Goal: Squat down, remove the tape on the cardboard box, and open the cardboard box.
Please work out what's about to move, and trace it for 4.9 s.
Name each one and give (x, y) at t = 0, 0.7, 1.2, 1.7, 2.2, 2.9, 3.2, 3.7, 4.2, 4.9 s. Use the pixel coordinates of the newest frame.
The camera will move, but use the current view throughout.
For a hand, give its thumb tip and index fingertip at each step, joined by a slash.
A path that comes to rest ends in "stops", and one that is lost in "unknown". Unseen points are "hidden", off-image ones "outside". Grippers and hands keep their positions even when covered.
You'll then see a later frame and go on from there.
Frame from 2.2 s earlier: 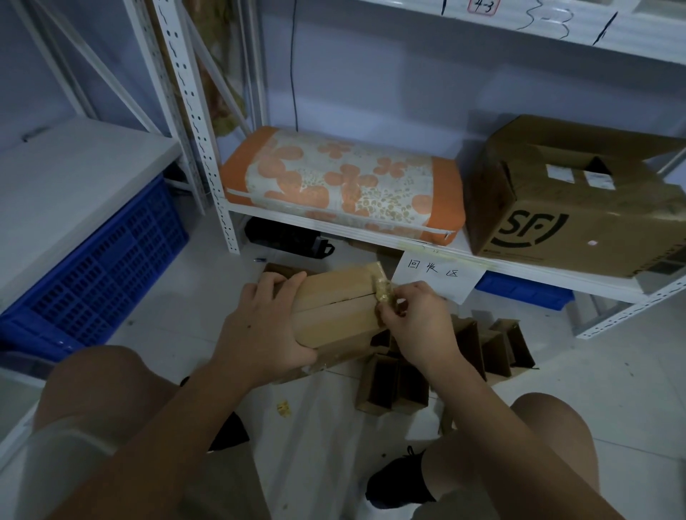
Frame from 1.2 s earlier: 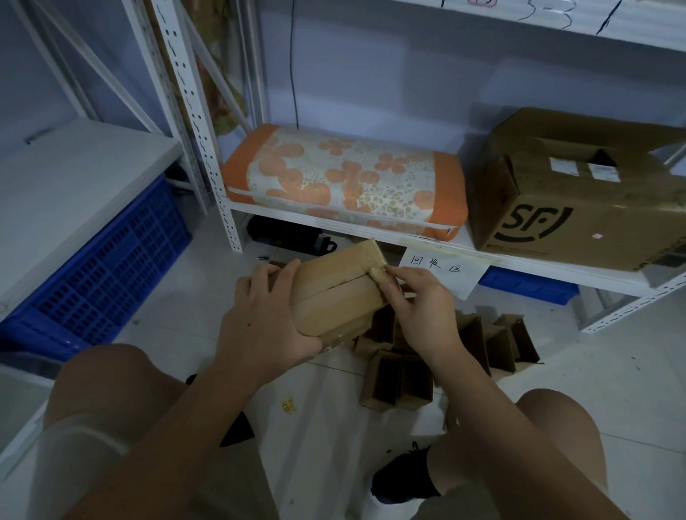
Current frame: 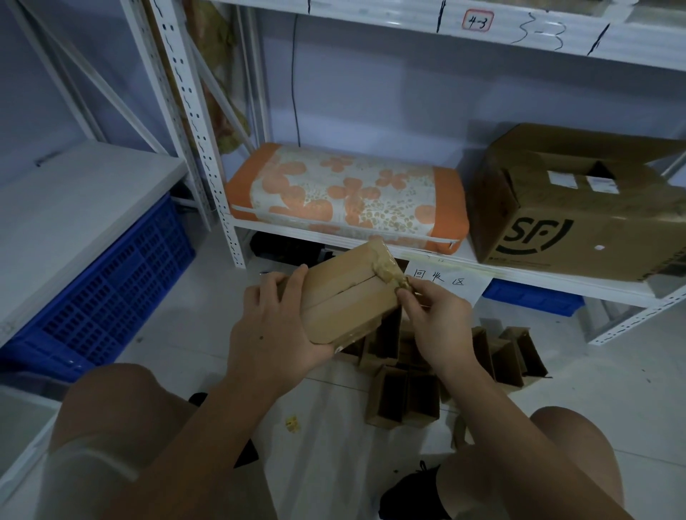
medium brown cardboard box: (341, 297) (327, 314) (317, 332) (323, 328) (321, 309) (311, 319) (310, 324) (308, 325) (320, 336) (321, 345)
crumpled yellowish packing tape: (388, 270) (380, 289) (359, 302) (363, 300) (357, 303) (345, 306) (351, 308) (355, 310) (366, 327) (377, 320)
left hand: (341, 348)/(303, 270) (320, 345)/(296, 262) (345, 348)/(323, 272) (349, 344)/(329, 264) (347, 342)/(324, 261) (332, 345)/(312, 264) (328, 349)/(311, 270) (330, 363)/(306, 286) (347, 373)/(328, 289) (340, 383)/(333, 302)
right hand: (403, 288)/(402, 276) (391, 302)/(402, 306) (375, 320)/(385, 321) (387, 317)/(380, 313) (373, 307)/(381, 318) (371, 331)/(368, 332) (380, 328)/(376, 325) (366, 329)/(365, 315) (366, 336)/(357, 313) (377, 324)/(378, 312)

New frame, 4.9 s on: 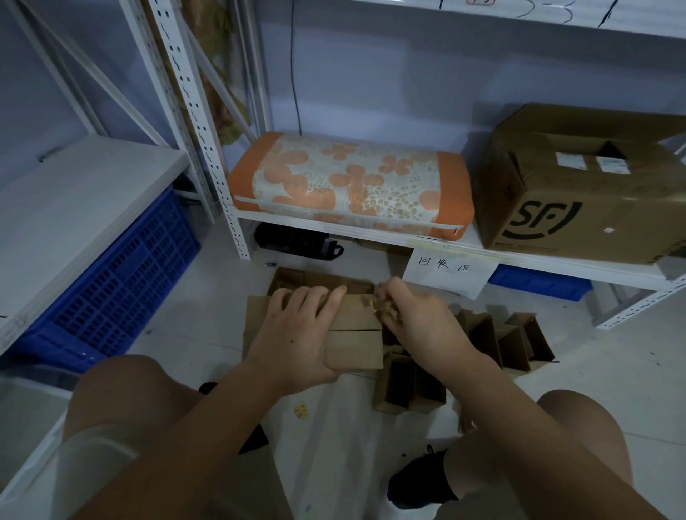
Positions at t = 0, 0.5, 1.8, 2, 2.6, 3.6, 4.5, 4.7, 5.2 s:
medium brown cardboard box: (327, 332) (333, 330) (327, 325) (329, 322) (291, 327) (316, 359) (346, 405) (345, 379) (341, 349)
crumpled yellowish packing tape: (383, 307) (380, 307) (368, 272) (371, 262) (366, 302) hidden hidden hidden hidden
left hand: (346, 369)/(338, 290) (355, 368)/(347, 285) (346, 350)/(322, 274) (349, 336)/(324, 267) (310, 319)/(277, 281) (337, 379)/(319, 309) (361, 439)/(362, 332) (349, 415)/(340, 316) (326, 382)/(325, 361)
right hand: (383, 310)/(384, 298) (388, 311)/(376, 296) (360, 274)/(368, 267) (365, 265)/(373, 262) (365, 299)/(368, 291) (332, 334)/(337, 305) (380, 359)/(380, 340) (388, 333)/(378, 318) (395, 310)/(391, 320)

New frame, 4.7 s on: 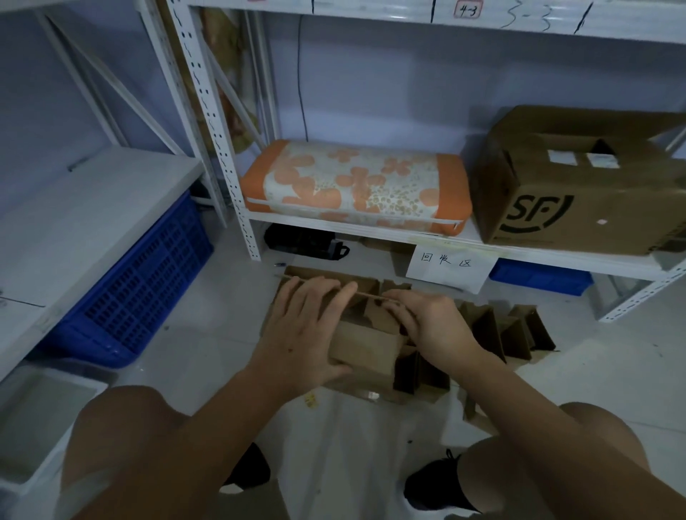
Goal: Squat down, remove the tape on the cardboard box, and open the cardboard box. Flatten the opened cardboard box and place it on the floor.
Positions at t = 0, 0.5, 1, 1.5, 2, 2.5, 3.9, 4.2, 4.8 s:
medium brown cardboard box: (352, 343) (348, 319) (354, 310) (351, 309) (341, 306) (349, 282) (328, 287) (332, 301) (313, 387)
left hand: (356, 374)/(346, 287) (335, 346)/(334, 327) (343, 359)/(326, 358) (337, 325)/(294, 265) (320, 306)/(279, 263) (313, 273)/(293, 229) (251, 253)/(252, 246) (300, 343)/(273, 275) (282, 398)/(271, 351)
right hand: (389, 301)/(380, 291) (395, 286)/(392, 295) (412, 275)/(410, 282) (392, 270)/(393, 282) (356, 299)/(393, 265) (403, 263)/(392, 250) (386, 289)/(405, 242) (375, 306)/(401, 264) (338, 390)/(361, 362)

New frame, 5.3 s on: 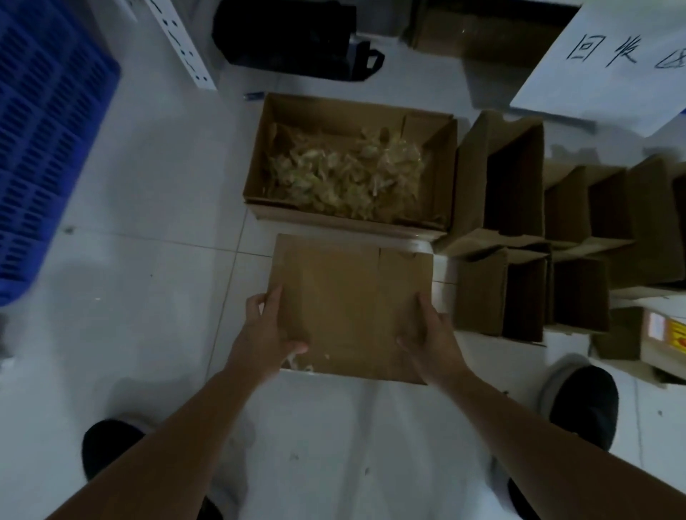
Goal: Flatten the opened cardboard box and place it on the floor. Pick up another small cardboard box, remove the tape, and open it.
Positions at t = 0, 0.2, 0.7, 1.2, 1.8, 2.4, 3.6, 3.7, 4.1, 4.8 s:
medium brown cardboard box: (352, 309) (341, 296) (332, 300) (340, 330) stops
small brown cardboard box: (501, 295) (501, 295) (501, 295) (499, 292) (477, 405) hidden hidden hidden hidden hidden
left hand: (306, 344)/(275, 285) (299, 332)/(268, 285) (290, 317)/(274, 289) (421, 349)/(419, 315) (463, 497)/(488, 385) unknown
right hand: (403, 334)/(425, 292) (386, 321)/(403, 283) (393, 323)/(398, 293) (498, 341)/(510, 316) (609, 498)/(564, 467) unknown

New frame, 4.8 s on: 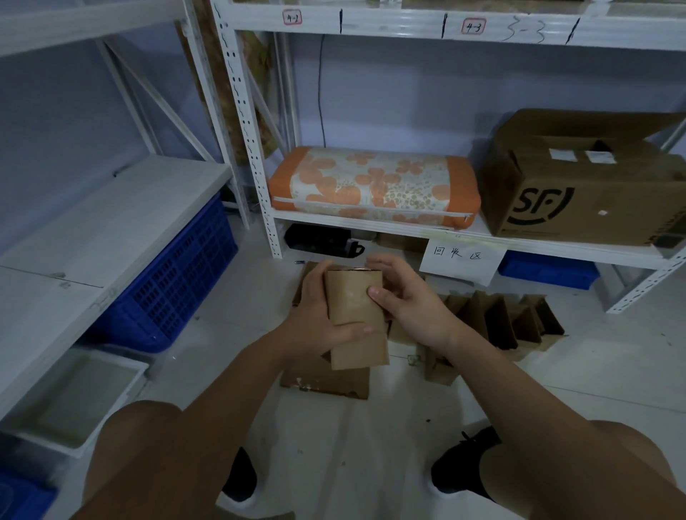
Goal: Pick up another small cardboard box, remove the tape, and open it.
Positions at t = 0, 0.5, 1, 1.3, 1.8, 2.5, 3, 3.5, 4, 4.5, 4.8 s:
small brown cardboard box: (356, 316) (359, 314) (359, 318) (355, 315) (350, 295) (345, 303) (348, 308) (354, 334) (359, 354) (363, 343) (362, 347)
left hand: (376, 331)/(340, 262) (379, 330)/(341, 259) (377, 333)/(341, 265) (376, 329)/(341, 260) (372, 317)/(325, 243) (359, 331)/(334, 278) (360, 342)/(347, 282) (355, 344)/(352, 285) (364, 339)/(356, 287) (360, 309)/(345, 281) (358, 312)/(343, 289)
right hand: (369, 290)/(366, 262) (352, 295)/(354, 263) (361, 287)/(362, 270) (355, 288)/(363, 297) (361, 280)/(365, 291) (367, 286)/(375, 295) (355, 299)/(351, 296) (358, 288)/(354, 283) (350, 298)/(346, 299) (363, 271)/(366, 273) (356, 294)/(347, 292)

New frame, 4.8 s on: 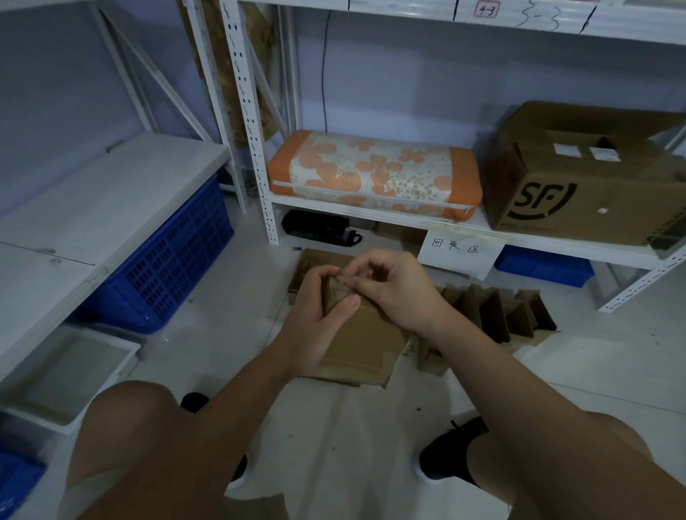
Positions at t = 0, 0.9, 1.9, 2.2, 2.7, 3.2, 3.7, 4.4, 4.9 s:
small brown cardboard box: (359, 332) (349, 321) (335, 299) (335, 288) (334, 294) (341, 288) (338, 305) (343, 327) (339, 318)
left hand: (357, 297)/(343, 273) (359, 318)/(341, 276) (348, 330)/(315, 269) (349, 322)/(316, 262) (346, 316)/(313, 256) (348, 323)/(317, 259) (355, 317)/(316, 260) (354, 336)/(320, 282) (356, 334)/(317, 276)
right hand: (355, 279)/(346, 277) (328, 284)/(330, 278) (332, 276)/(341, 254) (348, 267)/(349, 274) (360, 276)/(353, 263) (358, 277)/(360, 280) (362, 275)/(368, 280) (368, 287)/(374, 291) (356, 300)/(351, 277)

